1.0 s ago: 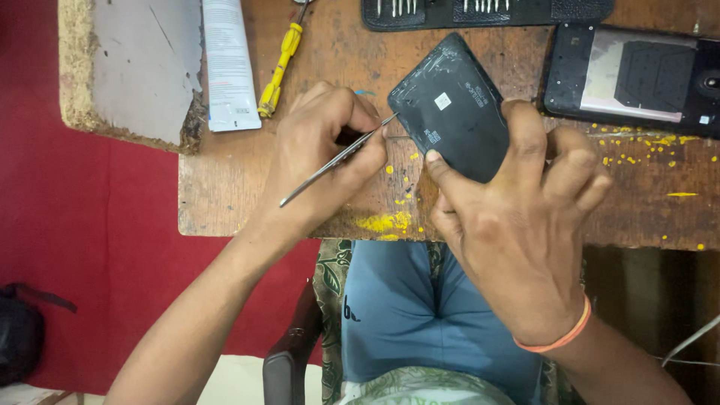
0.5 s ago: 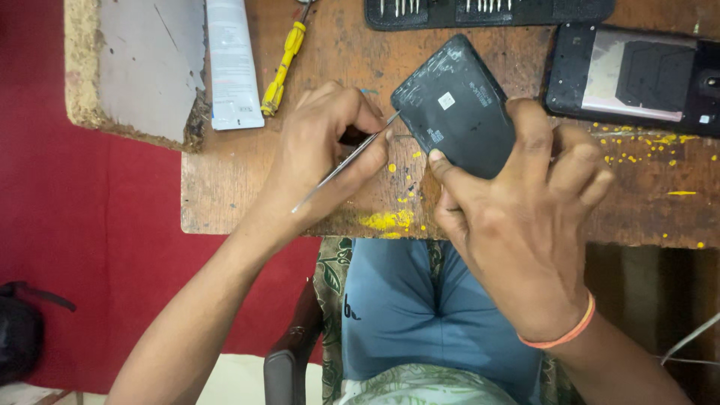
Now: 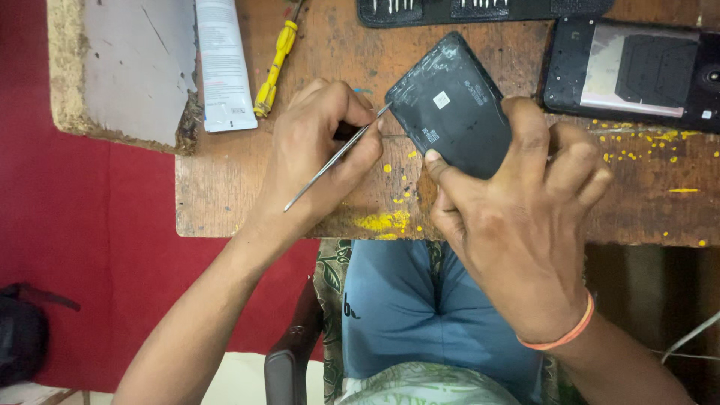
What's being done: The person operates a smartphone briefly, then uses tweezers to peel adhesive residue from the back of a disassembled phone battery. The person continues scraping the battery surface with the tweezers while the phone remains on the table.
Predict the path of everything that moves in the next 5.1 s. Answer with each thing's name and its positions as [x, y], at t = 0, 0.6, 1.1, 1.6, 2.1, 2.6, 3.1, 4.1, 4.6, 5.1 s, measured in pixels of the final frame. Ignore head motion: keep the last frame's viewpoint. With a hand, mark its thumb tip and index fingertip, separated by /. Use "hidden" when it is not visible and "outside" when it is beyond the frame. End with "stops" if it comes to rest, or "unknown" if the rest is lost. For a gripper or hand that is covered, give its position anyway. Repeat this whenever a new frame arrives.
metal tweezers: [336, 159] [341, 166] [338, 165] [338, 184] [364, 222] [361, 218] [359, 222] [363, 225] [352, 228] [362, 221]
flat black phone panel with white sticker: [472, 129] [473, 132] [473, 133] [488, 154] [489, 161] [488, 162] stops
left hand: [375, 131]/[359, 128] [373, 131]/[356, 128] [372, 139]/[355, 135] [374, 171]/[358, 162] [401, 191]/[384, 182] [394, 182]/[380, 181] [396, 183]/[380, 182] [399, 194]/[384, 192] [393, 195]/[378, 187] [402, 191]/[385, 185]
right hand: [441, 194]/[433, 171] [443, 195]/[435, 174] [439, 196]/[436, 176] [445, 200]/[460, 188] [437, 190]/[436, 176] [437, 193]/[438, 180] stops

